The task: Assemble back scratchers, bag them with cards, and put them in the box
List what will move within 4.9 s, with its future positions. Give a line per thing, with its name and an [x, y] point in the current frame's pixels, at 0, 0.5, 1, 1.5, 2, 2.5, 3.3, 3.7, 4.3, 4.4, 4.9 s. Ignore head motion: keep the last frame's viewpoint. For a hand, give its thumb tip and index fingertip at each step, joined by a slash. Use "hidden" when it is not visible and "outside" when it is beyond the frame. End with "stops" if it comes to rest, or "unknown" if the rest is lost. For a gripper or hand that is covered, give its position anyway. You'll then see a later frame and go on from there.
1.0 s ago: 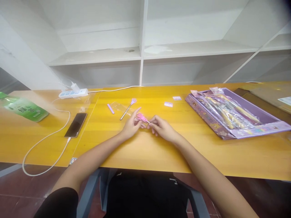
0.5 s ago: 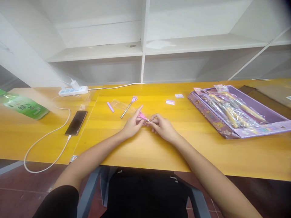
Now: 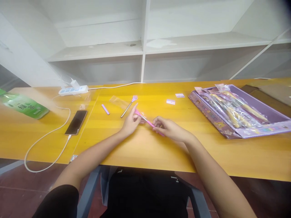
pink back scratcher: [145, 119] [144, 117] [139, 117] [135, 116] [134, 116] [138, 112] [137, 112] [141, 114] [141, 110] [140, 110] [144, 113]
clear plastic bag: [127, 108] [129, 111] [133, 114] [134, 115] [134, 116] [137, 112] [137, 113] [140, 112] [140, 110] [140, 109] [143, 112]
purple handle grip: [105, 109] [99, 113] [93, 117] [89, 119] stops
left hand: [143, 117]/[136, 104] [145, 119]/[139, 106] [149, 128]/[150, 112] [152, 132]/[155, 116] [153, 134]/[157, 118] [141, 114]/[140, 109] [140, 113]/[138, 107] [143, 117]/[144, 113] [149, 124]/[147, 122] [148, 122]/[146, 123] [148, 122]/[143, 125]
right hand: [153, 128]/[155, 127] [154, 129]/[151, 122] [150, 126]/[153, 127] [150, 125]/[151, 127] [149, 126]/[146, 119] [151, 122]/[151, 122] [151, 125]/[149, 122] [149, 127]/[150, 128] [151, 121]/[152, 122] [151, 121]/[151, 122] [149, 121]/[150, 124]

